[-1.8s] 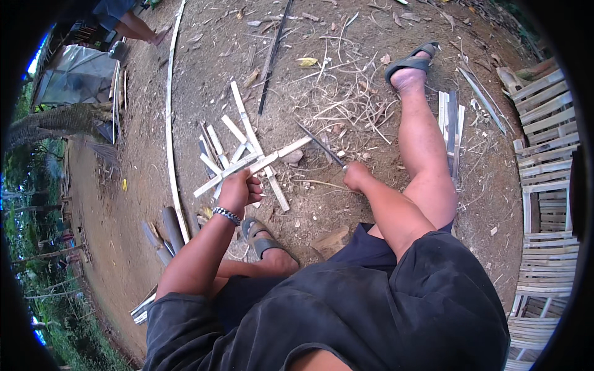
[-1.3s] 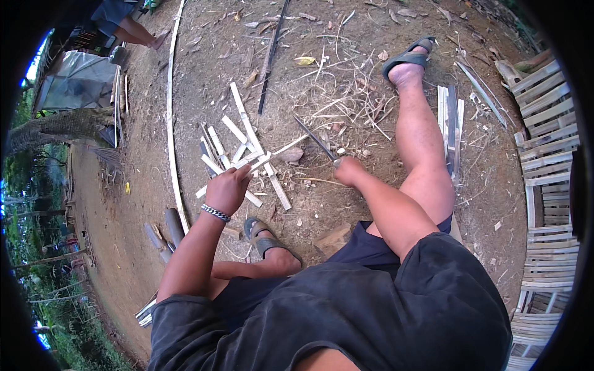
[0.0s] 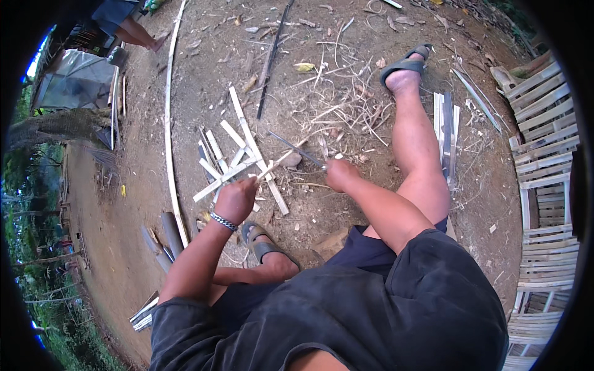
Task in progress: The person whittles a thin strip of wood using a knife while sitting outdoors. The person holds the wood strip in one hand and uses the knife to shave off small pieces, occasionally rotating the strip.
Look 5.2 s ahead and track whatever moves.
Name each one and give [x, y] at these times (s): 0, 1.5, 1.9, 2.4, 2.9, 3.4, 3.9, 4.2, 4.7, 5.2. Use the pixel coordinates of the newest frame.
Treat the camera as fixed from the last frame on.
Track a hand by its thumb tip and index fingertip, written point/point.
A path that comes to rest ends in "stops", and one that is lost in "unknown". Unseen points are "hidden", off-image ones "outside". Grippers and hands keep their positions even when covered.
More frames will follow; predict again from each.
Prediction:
long knife: [304, 154] [284, 164] [323, 156] [317, 147] [278, 153] [287, 156] [288, 152] [311, 149] [314, 146] [319, 107]
bamboo strip with one dark side: [280, 160] [270, 159] [270, 158] [268, 156] [269, 161] [274, 164] [272, 164] [273, 164] [266, 155] [298, 130]
left hand: [255, 187]/[254, 183] [247, 174]/[243, 180] [246, 175]/[242, 179] [237, 171]/[240, 179] [239, 178]/[243, 185] [248, 184]/[253, 183] [246, 187]/[251, 185] [248, 184]/[253, 181] [235, 181]/[242, 178] [271, 194]/[267, 179]
right hand: [331, 180]/[328, 175] [316, 181]/[309, 170] [325, 175]/[322, 169] [335, 174]/[337, 171] [304, 182]/[305, 177] [308, 179]/[309, 171] [316, 177]/[314, 172] [325, 176]/[325, 171] [324, 173]/[327, 171] [294, 134]/[295, 136]

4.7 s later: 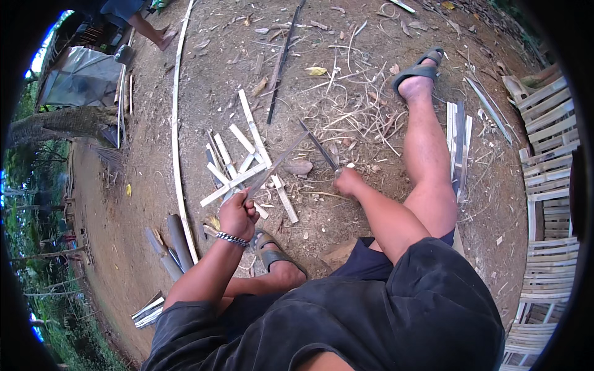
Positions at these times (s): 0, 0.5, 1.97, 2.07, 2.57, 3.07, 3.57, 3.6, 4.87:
long knife: [324, 153] [332, 116] [283, 168] [262, 166] [305, 156] [320, 151] [313, 151] [312, 152] [289, 158]
bamboo strip with one dark side: [276, 164] [310, 140] [277, 165] [279, 165] [278, 165] [273, 164] [276, 169] [277, 169] [276, 177]
left hand: [244, 190]/[251, 186] [281, 205]/[277, 188] [260, 179]/[255, 183] [261, 182]/[255, 185] [262, 179]/[256, 183] [250, 175]/[249, 184] [254, 187]/[249, 187] [258, 189]/[252, 190] [260, 187]/[267, 195]
right hand: [334, 181]/[337, 178] [306, 144]/[307, 145] [304, 189]/[304, 177] [303, 188]/[301, 180] [332, 179]/[327, 174] [340, 178]/[339, 174] [327, 181]/[328, 175] [325, 182]/[326, 175] [325, 185]/[316, 178]

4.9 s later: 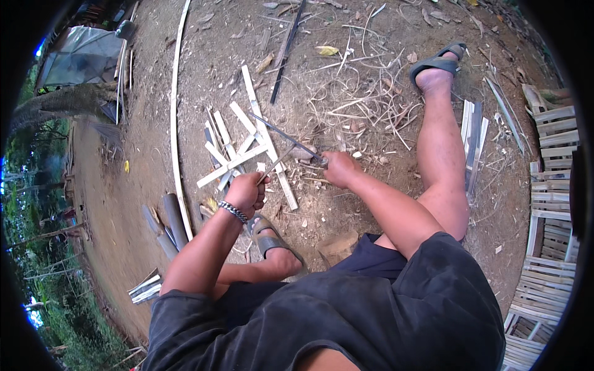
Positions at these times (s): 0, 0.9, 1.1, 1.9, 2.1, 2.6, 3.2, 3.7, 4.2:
long knife: [292, 141] [328, 133] [328, 130] [286, 149] [257, 157] [274, 159] [263, 156] [320, 139] [293, 150]
bamboo strip with one dark side: [277, 162] [275, 156] [276, 158] [282, 150] [283, 150] [285, 148] [286, 147] [282, 147] [279, 156]
left hand: [259, 172]/[266, 182] [256, 169]/[264, 177] [261, 175]/[260, 181] [260, 168]/[259, 177] [260, 169]/[259, 177] [259, 169]/[260, 176] [263, 165]/[260, 175] [260, 162]/[259, 169] [256, 176]/[250, 184]
right hand: [328, 173]/[319, 165] [348, 162]/[349, 159] [341, 163]/[344, 162] [312, 180]/[309, 172] [317, 181]/[308, 173] [318, 178]/[307, 173] [322, 178]/[317, 168] [345, 168]/[347, 166] [320, 184]/[318, 174]

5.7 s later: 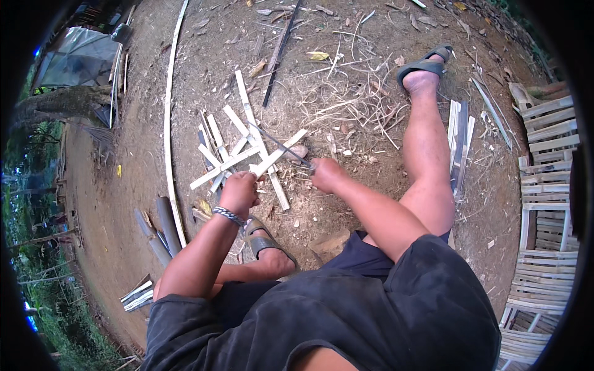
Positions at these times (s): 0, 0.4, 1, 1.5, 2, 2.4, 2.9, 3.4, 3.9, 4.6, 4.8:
long knife: [287, 150] [284, 152] [303, 145] [319, 144] [296, 150] [314, 151] [312, 152] [251, 168] [267, 167] [291, 145] [272, 159]
bamboo strip with one dark side: [278, 153] [276, 152] [275, 152] [271, 149] [269, 153] [264, 160] [249, 154] [260, 162] stops
left hand: [251, 174]/[260, 178] [253, 172]/[261, 178] [256, 167]/[265, 173] [242, 162]/[254, 165] [239, 174]/[243, 179] [236, 180]/[240, 183] [224, 177]/[230, 179] [241, 185]/[248, 189] [241, 181]/[245, 186] [236, 180]/[242, 184] [236, 183]/[241, 187]
right hand: [314, 179]/[309, 176] [320, 174]/[311, 173] [325, 178]/[324, 171] [337, 172]/[340, 171] [333, 176]/[332, 172] [337, 176]/[335, 171] [335, 179]/[335, 173] [299, 190]/[296, 185] [303, 181]/[293, 175] [319, 170]/[310, 165] [316, 176]/[313, 172]

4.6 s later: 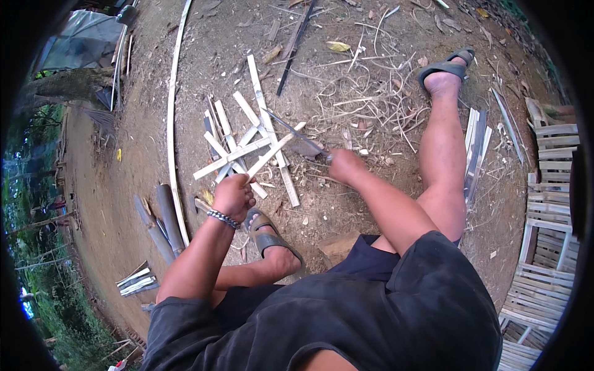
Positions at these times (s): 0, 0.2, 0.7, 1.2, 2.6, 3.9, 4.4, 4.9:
long knife: [304, 139] [283, 153] [325, 145] [328, 141] [309, 150] [321, 138] [321, 145] [326, 147]
bamboo strip with one dark side: [273, 151] [270, 154] [269, 152] [261, 150] [275, 152] [258, 124] [461, 145] [483, 176]
left hand: [246, 175]/[252, 180] [245, 178]/[251, 183] [237, 170]/[244, 174] [227, 171]/[238, 171] [256, 176]/[249, 187] [214, 162]/[230, 168] [457, 199]/[448, 184] [230, 139]/[234, 144]
right hand: [333, 168]/[323, 162] [330, 174]/[326, 169] [349, 170]/[348, 164] [348, 171]/[349, 168] [331, 172]/[327, 168] [338, 167]/[338, 164] [338, 181]/[338, 177] [346, 177]/[348, 172]

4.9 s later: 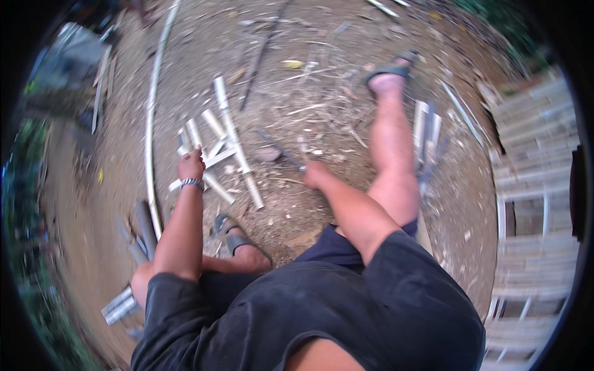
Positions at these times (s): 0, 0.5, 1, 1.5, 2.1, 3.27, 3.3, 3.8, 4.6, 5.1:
long knife: [286, 154] [292, 154] [289, 151] [288, 127] [331, 108] [329, 122] [323, 123] [310, 137] [245, 134] [276, 125]
pale bamboo strip: [247, 173] [247, 173] [251, 168] [261, 133] [231, 106] [234, 125] [235, 126] [234, 131] [254, 132] [261, 122]
left hand: [201, 150]/[205, 155] [245, 179]/[240, 183] [277, 196]/[273, 196] [292, 172]/[286, 163] [209, 85]/[211, 90] [219, 124]/[220, 121] [221, 125]/[222, 122] [218, 139]/[218, 145] [232, 147]/[227, 148] [251, 137]/[245, 142]
right hand: [306, 178]/[309, 174] [313, 181]/[316, 176] [303, 181]/[307, 179] [288, 167]/[292, 162] [325, 135]/[330, 133] [324, 151]/[329, 151] [320, 153]/[324, 153] [304, 158]/[310, 155] [273, 169]/[272, 155] [284, 163]/[284, 156]

